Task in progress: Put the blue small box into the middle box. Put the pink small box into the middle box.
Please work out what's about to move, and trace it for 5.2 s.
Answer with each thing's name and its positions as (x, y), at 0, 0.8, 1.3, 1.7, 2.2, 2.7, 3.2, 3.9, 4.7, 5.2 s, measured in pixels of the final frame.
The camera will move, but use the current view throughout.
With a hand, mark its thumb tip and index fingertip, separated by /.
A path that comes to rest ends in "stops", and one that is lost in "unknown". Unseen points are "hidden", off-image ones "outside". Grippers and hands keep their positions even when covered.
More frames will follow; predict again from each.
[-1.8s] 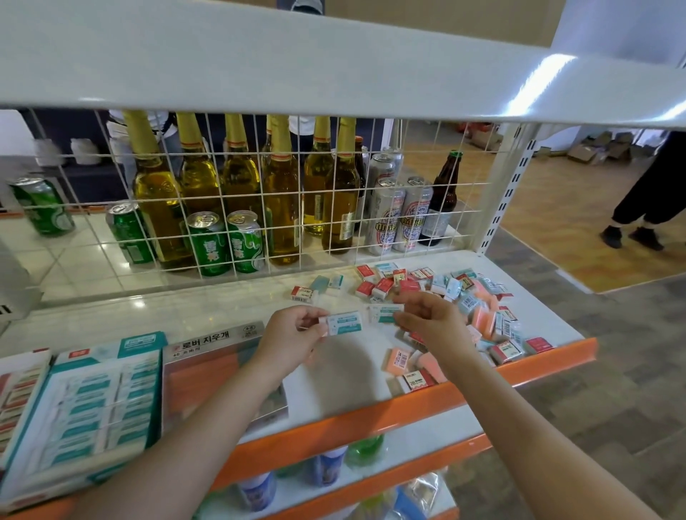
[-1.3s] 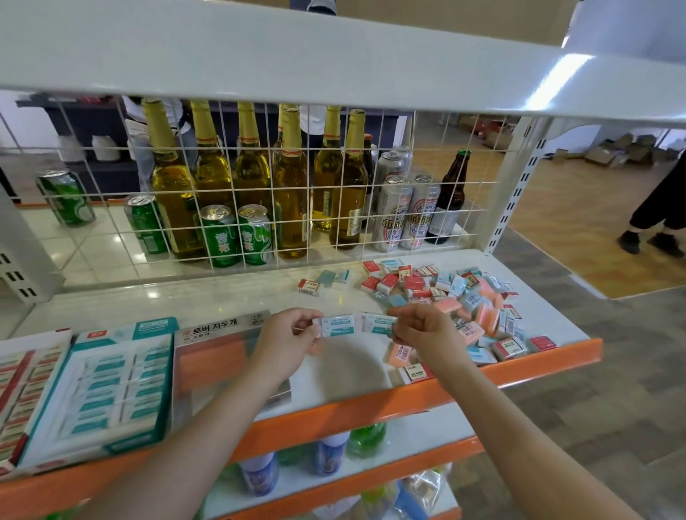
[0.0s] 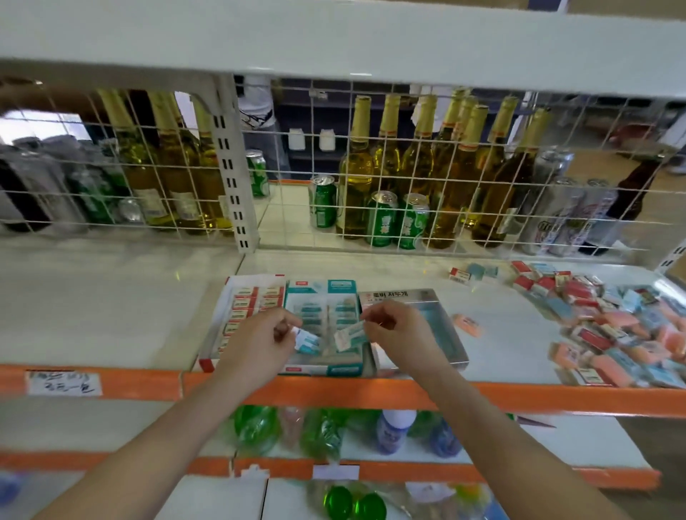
teal and white small box: (350, 337) (344, 353) hidden hidden hidden hidden hidden hidden hidden hidden
pink small box: (466, 324) (466, 324) (466, 324) (466, 324) (466, 324) (473, 329) (480, 324) (490, 330) (483, 332) (489, 319)
pink small box: (566, 355) (566, 355) (566, 355) (566, 355) (565, 353) (565, 351) (545, 336) (539, 330) (524, 333) (536, 317)
left hand: (294, 328)/(304, 321) (301, 332)/(307, 325) (324, 357)/(309, 363) (347, 338)/(352, 329) (454, 323)/(457, 318) (482, 323)/(475, 322) (495, 325)/(478, 325) (500, 326)/(495, 323) (486, 328)/(483, 323) (482, 316)/(487, 308)
right hand: (366, 322)/(360, 318) (339, 346)/(339, 337) (337, 362)/(340, 359) (381, 342)/(371, 331) (506, 335)/(495, 323) (566, 351)/(554, 333) (544, 336)/(554, 341) (545, 331)/(549, 327) (525, 327)/(514, 311) (541, 310)/(538, 301)

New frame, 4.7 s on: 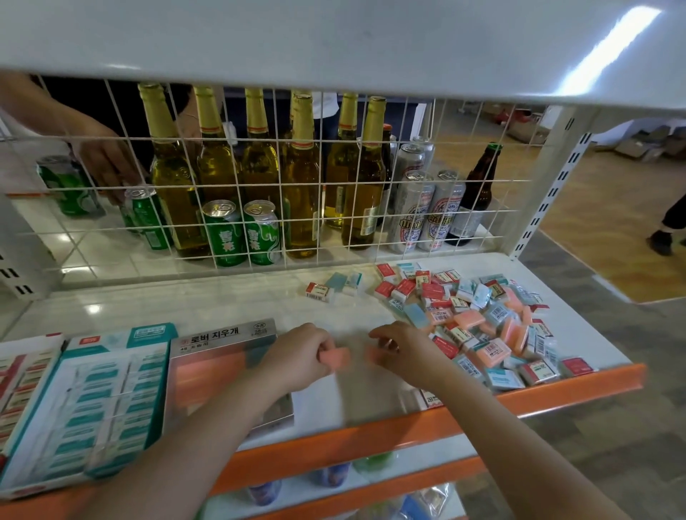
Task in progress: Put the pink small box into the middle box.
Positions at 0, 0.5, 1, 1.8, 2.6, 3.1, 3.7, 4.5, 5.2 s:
pink small box: (334, 358) (338, 343) (339, 331) (210, 368) (196, 413) (196, 410) (195, 415) hidden hidden
pink small box: (375, 354) (383, 336) (383, 336) (257, 375) (236, 392) (240, 395) (225, 416) (166, 459) (176, 454)
left hand: (332, 357)/(332, 349) (327, 343)/(334, 331) (328, 330)/(336, 319) (191, 369)/(204, 349) (181, 397)/(191, 388) (181, 392)/(189, 380) (173, 389)/(178, 363) (197, 414)/(211, 397) (219, 448)/(206, 410)
right hand: (373, 348)/(366, 328) (387, 327)/(384, 317) (396, 339)/(394, 325) (288, 359)/(281, 348) (276, 371)/(265, 364) (277, 374)/(267, 364) (258, 384)/(252, 378) (275, 373)/(264, 358) (286, 378)/(277, 354)

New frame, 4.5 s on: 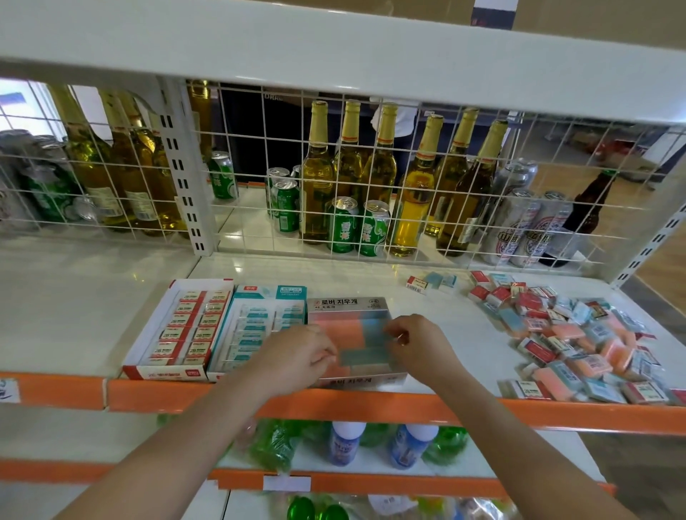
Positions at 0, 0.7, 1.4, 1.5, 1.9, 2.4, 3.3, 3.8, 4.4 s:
left hand: (339, 352)/(344, 344) (352, 382)/(335, 356) (355, 387)/(359, 360) (351, 385)/(355, 358) (357, 390)/(360, 359) (352, 390)/(360, 363) (351, 392)/(355, 364) (351, 390)/(357, 363) (344, 365)/(349, 367)
right hand: (393, 337)/(382, 326) (401, 344)/(391, 325) (399, 346)/(392, 330) (399, 345)/(393, 329) (400, 346)/(393, 329) (403, 347)/(393, 330) (403, 346)/(393, 328) (406, 350)/(393, 342) (406, 348)/(389, 337)

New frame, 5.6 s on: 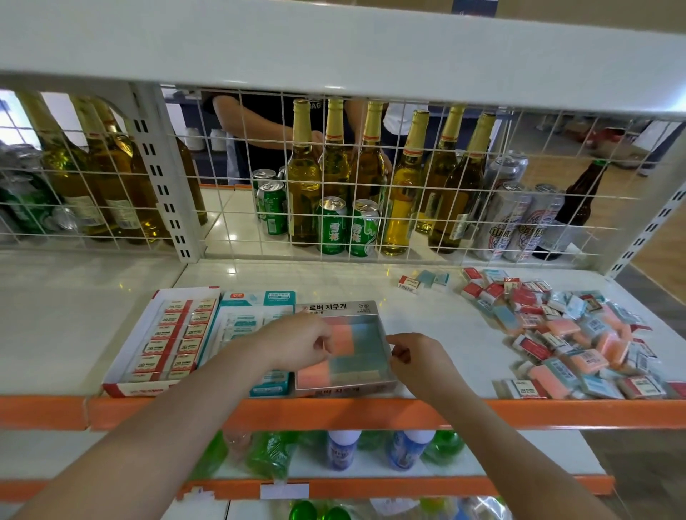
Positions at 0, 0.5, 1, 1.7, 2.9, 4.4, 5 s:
pink small box: (548, 382) (551, 380) (553, 377) (595, 359) (640, 372) (528, 345) (497, 328)
pink small box: (586, 361) (586, 361) hidden hidden (605, 355) (476, 342) (462, 321)
left hand: (329, 351)/(333, 350) (408, 336)/(414, 332) (481, 350)/(484, 346) (504, 347)/(504, 340) (592, 362)/(579, 356) (469, 343)/(468, 337) (441, 319)/(457, 310)
right hand: (399, 353)/(380, 334) (499, 347)/(485, 333) (543, 365)/(541, 358) (597, 348)/(576, 337) (656, 365)/(632, 350) (541, 349)/(533, 341) (510, 333)/(507, 322)

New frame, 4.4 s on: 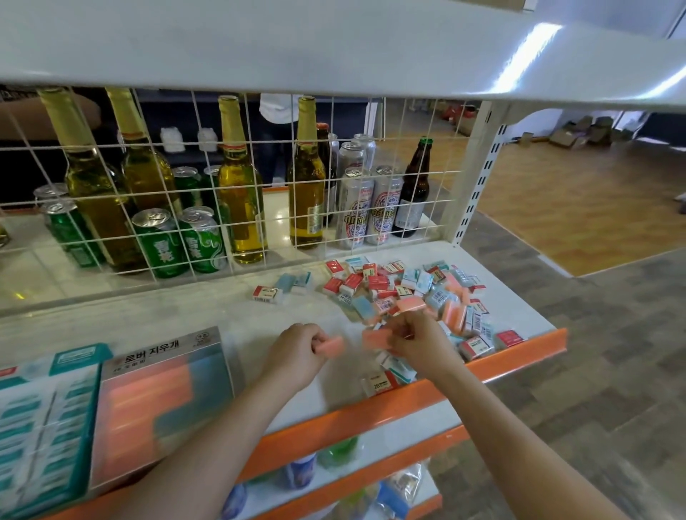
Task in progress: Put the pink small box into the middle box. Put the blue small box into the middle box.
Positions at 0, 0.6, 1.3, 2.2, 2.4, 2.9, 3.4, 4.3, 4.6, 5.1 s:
pink small box: (376, 338) (334, 334) (192, 364) (171, 375) (167, 377) (165, 374) (167, 376) hidden hidden hidden
pink small box: (330, 346) (295, 336) (119, 388) (124, 390) (120, 391) (125, 387) (138, 385) hidden hidden hidden
left hand: (327, 347)/(327, 340) (281, 336)/(292, 323) (105, 391)/(122, 368) (111, 375)/(120, 364) (124, 384)/(123, 348) (138, 383)/(134, 344) (139, 369)/(140, 343) (323, 341)/(325, 334) (310, 337)/(315, 333) (308, 338)/(313, 332)
right hand: (391, 337)/(384, 330) (353, 332)/(345, 324) (218, 354)/(205, 350) (199, 368)/(180, 361) (188, 366)/(172, 357) (173, 366)/(168, 342) (188, 350)/(186, 327) (377, 320)/(375, 302) (363, 310)/(366, 294) (361, 307)/(369, 311)

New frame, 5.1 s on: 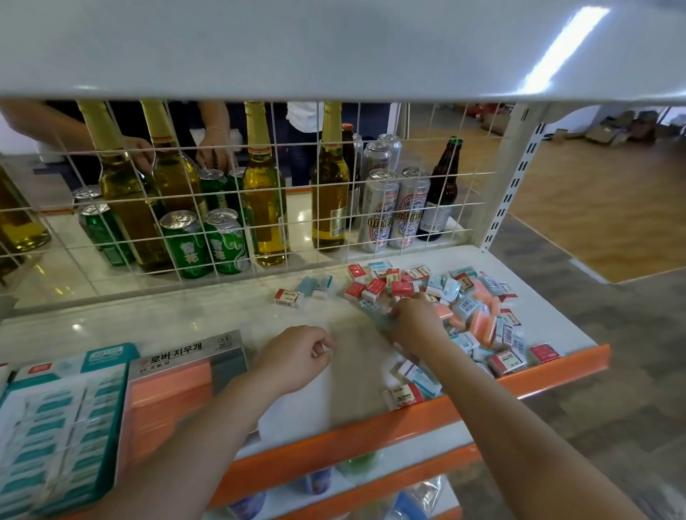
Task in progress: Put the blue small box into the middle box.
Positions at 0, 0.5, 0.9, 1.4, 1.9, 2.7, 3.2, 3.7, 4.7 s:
blue small box: (385, 321) (378, 333) (382, 323) (449, 330) (486, 348) (378, 354) (371, 357) (373, 344) (372, 352)
blue small box: hidden hidden hidden hidden hidden (330, 355) (328, 355) (314, 344) (314, 350)
left hand: (329, 345)/(334, 339) (322, 354)/(327, 348) (319, 354)/(322, 347) (412, 362)/(415, 356) (436, 365)/(436, 351) (329, 354)/(327, 348) (327, 354)/(324, 344) (310, 343)/(316, 331) (306, 344)/(308, 336)
right hand: (384, 315)/(391, 318) (384, 326)/(387, 331) (389, 325)/(385, 325) (455, 339)/(450, 328) (490, 353)/(484, 338) (380, 352)/(378, 348) (365, 355)/(362, 335) (368, 341)/(367, 332) (375, 352)/(368, 332)

